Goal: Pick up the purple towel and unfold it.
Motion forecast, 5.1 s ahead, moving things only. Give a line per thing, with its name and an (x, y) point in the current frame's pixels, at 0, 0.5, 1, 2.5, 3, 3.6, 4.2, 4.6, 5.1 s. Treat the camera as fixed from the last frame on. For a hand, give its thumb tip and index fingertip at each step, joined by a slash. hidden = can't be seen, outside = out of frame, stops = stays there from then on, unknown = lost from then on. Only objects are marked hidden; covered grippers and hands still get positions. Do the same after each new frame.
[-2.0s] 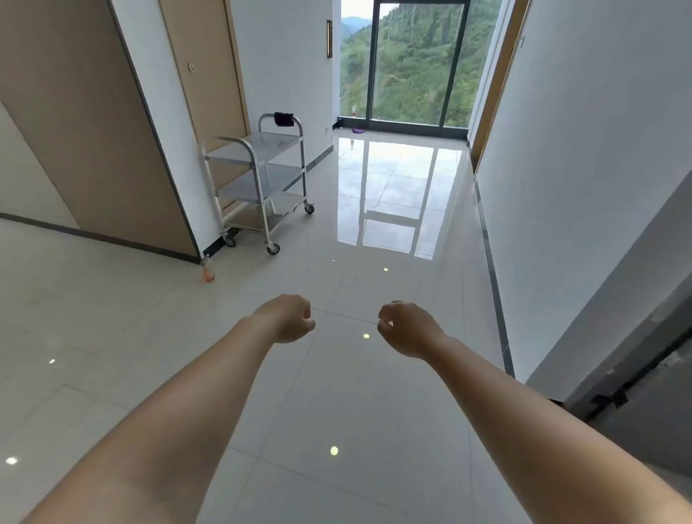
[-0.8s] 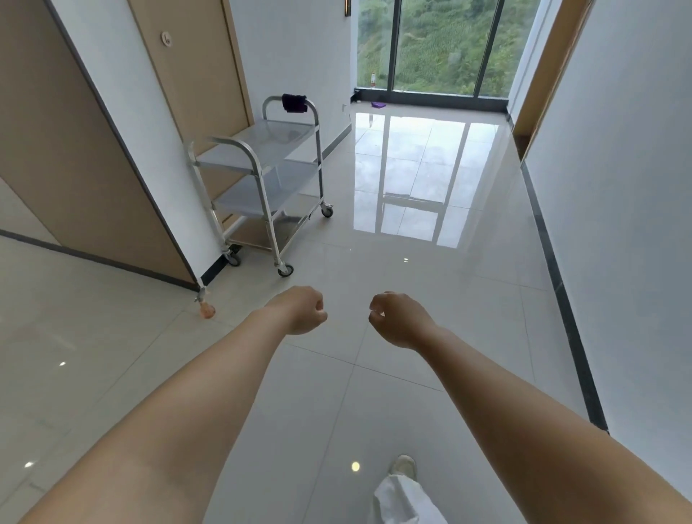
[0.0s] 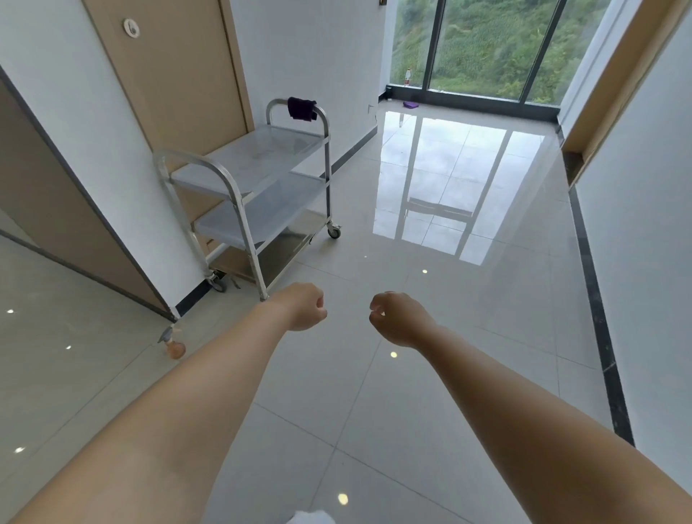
purple towel: (302, 109) (302, 109) (302, 109) (302, 109) (302, 109) (300, 107) (291, 104) (277, 116) (250, 136)
left hand: (324, 305)/(319, 308) (323, 227)/(319, 232) (321, 187)/(317, 193) (330, 125)/(329, 130) (303, 112)/(302, 116) (296, 107)/(295, 112) (283, 108)/(269, 107) (269, 104)/(265, 105) (234, 114)/(234, 117)
right hand: (376, 310)/(371, 308) (362, 232)/(359, 234) (356, 187)/(353, 191) (352, 121)/(349, 126) (321, 101)/(316, 100) (309, 110)/(299, 107) (281, 95)/(285, 97) (265, 101)/(270, 108) (250, 122)/(258, 131)

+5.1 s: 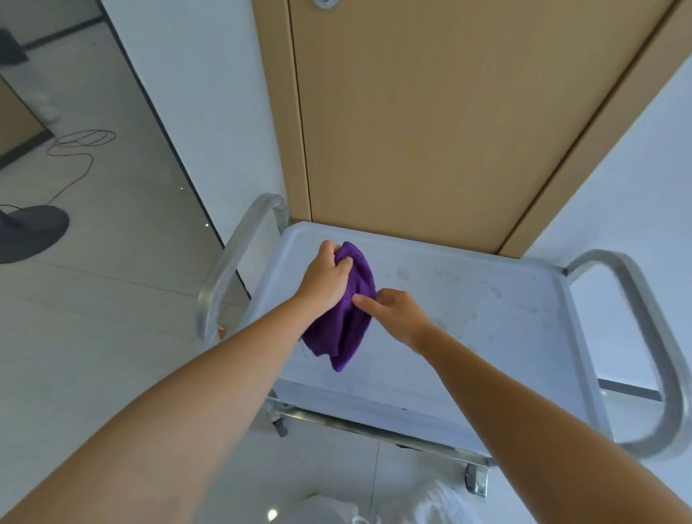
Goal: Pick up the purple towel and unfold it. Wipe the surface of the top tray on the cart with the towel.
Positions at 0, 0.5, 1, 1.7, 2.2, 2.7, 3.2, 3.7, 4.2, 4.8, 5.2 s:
purple towel: (343, 308) (310, 328) (298, 349) (295, 333) (299, 283) (310, 253) (317, 242) (314, 271) (319, 313) (318, 333) (339, 314)
left hand: (346, 254)/(345, 255) (293, 276)/(285, 280) (262, 313)/(260, 310) (254, 303)/(247, 295) (272, 282)/(262, 272) (280, 261)/(265, 256) (274, 258)/(265, 257) (279, 258)/(270, 258) (302, 272)/(294, 269) (305, 279)/(307, 272) (308, 283)/(307, 278)
right hand: (353, 295)/(367, 315) (350, 316)/(347, 324) (324, 328)/(321, 331) (258, 350)/(265, 333) (270, 295)/(270, 275) (285, 263)/(290, 240) (289, 245)/(302, 224) (284, 275)/(296, 253) (287, 312)/(303, 302) (291, 342)/(300, 319) (314, 329)/(317, 303)

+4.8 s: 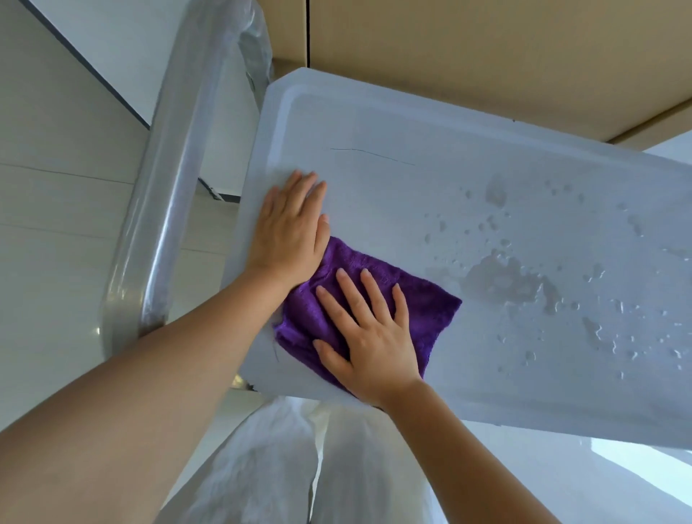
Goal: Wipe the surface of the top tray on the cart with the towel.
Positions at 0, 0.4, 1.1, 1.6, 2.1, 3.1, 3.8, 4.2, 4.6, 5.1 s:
purple towel: (362, 317) (393, 279) (424, 160) (444, 179) (431, 297) (497, 298) (535, 169) (546, 204) (541, 295) (532, 386)
left hand: (323, 213)/(318, 190) (330, 221)/(321, 203) (341, 226)/(327, 189) (342, 227)/(327, 190) (348, 227)/(329, 188) (458, 236)/(443, 212) (458, 244)/(436, 208) (458, 247)/(436, 211) (465, 249)/(439, 213) (493, 288)/(488, 258)
right hand: (318, 335)/(323, 287) (354, 306)/(348, 254) (381, 182)/(382, 134) (399, 170)/(430, 132) (385, 295)/(406, 256) (461, 319)/(451, 266) (496, 173)/(506, 128) (506, 197)/(538, 160) (495, 280)/(523, 245) (492, 406)/(492, 355)

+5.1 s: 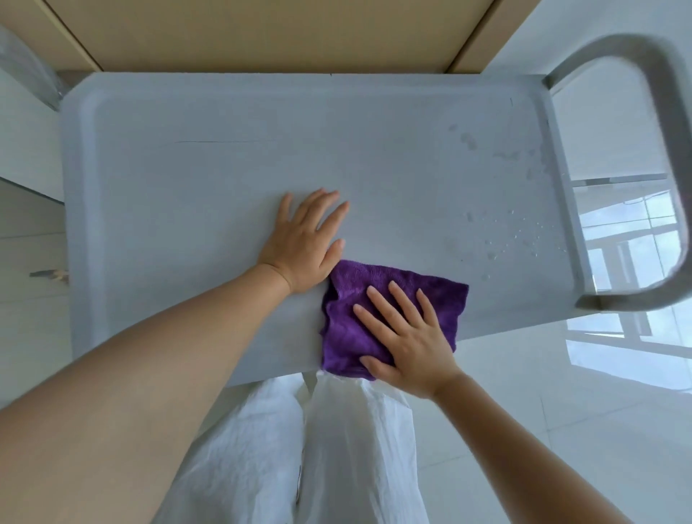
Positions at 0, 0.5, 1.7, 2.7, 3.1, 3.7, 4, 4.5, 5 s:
purple towel: (391, 320) (421, 250) (458, 157) (511, 307) (516, 259) (515, 146) (519, 122) (546, 179) (556, 262)
left hand: (338, 241)/(335, 215) (343, 247)/(338, 219) (417, 216)/(381, 185) (427, 229)/(394, 191) (464, 190)/(440, 160) (491, 178)/(456, 155) (485, 187)/(455, 162) (491, 184)/(457, 156) (484, 186)/(465, 150)
right hand: (358, 348)/(356, 303) (409, 280)/(380, 243) (429, 150)/(456, 120) (492, 336)/(480, 292) (497, 272)/(482, 230) (494, 144)/(506, 110) (507, 109)/(537, 84) (543, 160)/(575, 151) (545, 245)/(576, 236)

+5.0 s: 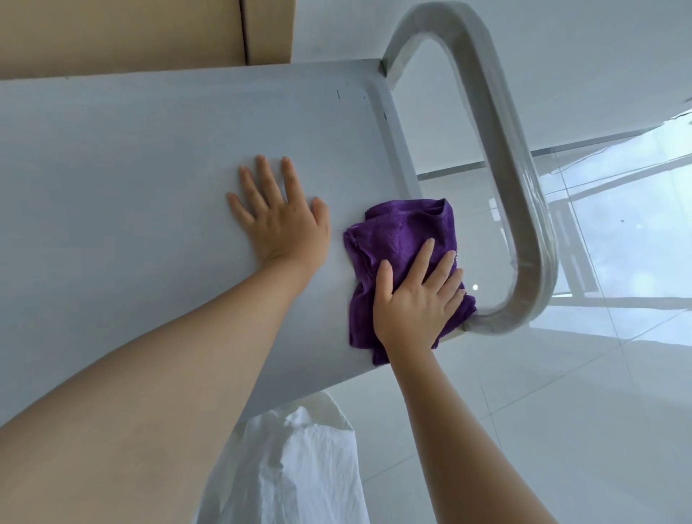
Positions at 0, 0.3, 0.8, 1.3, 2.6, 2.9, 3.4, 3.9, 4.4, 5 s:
purple towel: (407, 279) (406, 263) (372, 156) (316, 155) outside outside outside outside outside (183, 399)
left hand: (311, 198)/(280, 156) (308, 201)/(280, 157) (308, 198)/(280, 177) (242, 157)/(204, 130) outside outside outside outside outside (153, 450)/(150, 394)
right hand: (386, 263)/(430, 243) (388, 238)/(436, 222) (352, 139)/(390, 103) (271, 150)/(302, 108) outside outside outside outside outside (146, 453)/(144, 398)

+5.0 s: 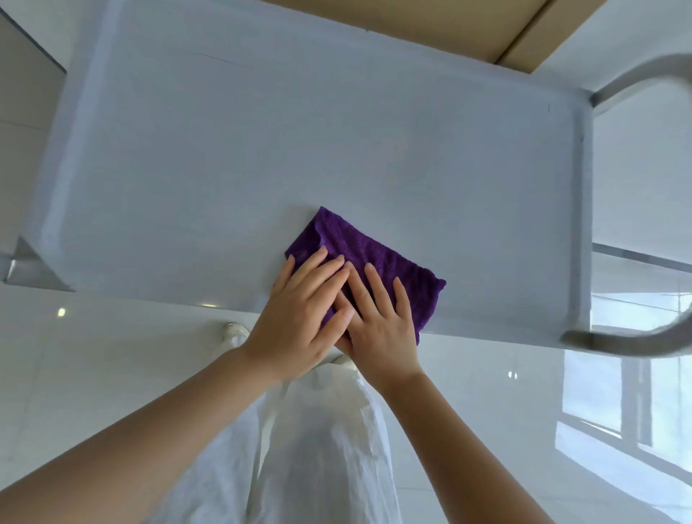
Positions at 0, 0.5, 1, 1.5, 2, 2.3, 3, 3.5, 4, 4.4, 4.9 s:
purple towel: (364, 283) (491, 306) (561, 307) (568, 235) (573, 155) (573, 158) (557, 271) (456, 225) (301, 186) (144, 171) (42, 245)
left hand: (352, 300)/(346, 267) (486, 330)/(471, 298) (558, 301)/(528, 267) (535, 237)/(512, 212) (528, 241)/(514, 208) (529, 239)/(512, 207) (521, 238)/(500, 217) (380, 226)/(367, 203) (212, 233)/(207, 205) (71, 239)/(73, 206) outside
right hand: (325, 307)/(335, 269) (467, 327)/(467, 299) (529, 311)/(548, 299) (553, 214)/(591, 197) (567, 133)/(603, 122) (570, 138)/(603, 130) (535, 254)/(565, 238) (419, 209)/(454, 185) (257, 179)/(292, 145) (85, 180)/(103, 136) outside/(14, 280)

